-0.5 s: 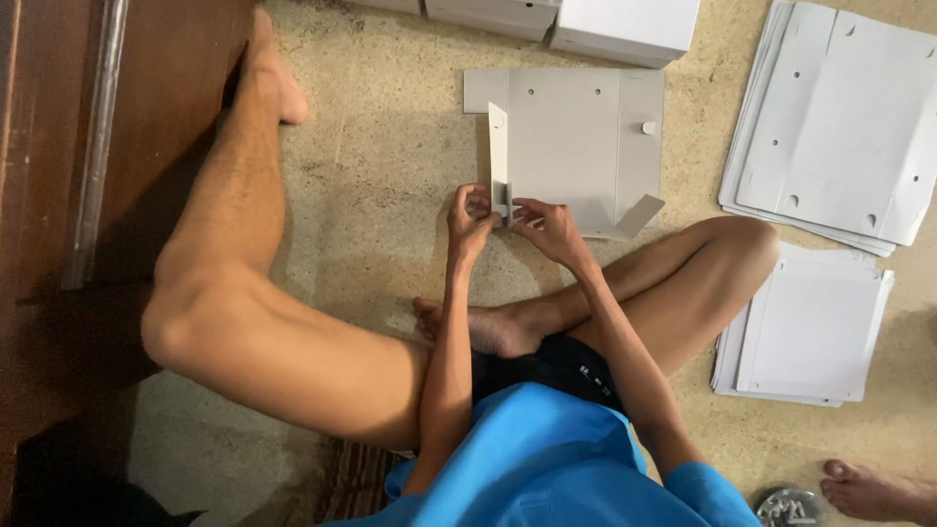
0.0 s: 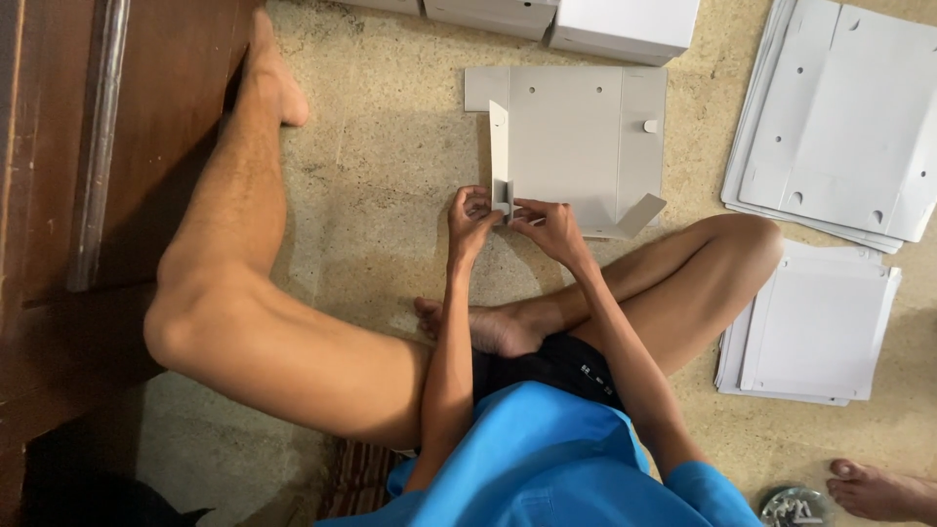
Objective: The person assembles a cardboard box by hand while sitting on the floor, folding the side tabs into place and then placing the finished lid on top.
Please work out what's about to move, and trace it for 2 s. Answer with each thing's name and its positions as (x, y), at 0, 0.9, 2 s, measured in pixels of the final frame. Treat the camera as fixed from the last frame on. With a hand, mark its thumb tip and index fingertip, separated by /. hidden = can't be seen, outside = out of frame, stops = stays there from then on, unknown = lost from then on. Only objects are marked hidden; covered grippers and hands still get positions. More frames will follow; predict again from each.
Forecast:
left hand: (502, 213)/(486, 189) (508, 209)/(494, 193) (509, 213)/(500, 201)

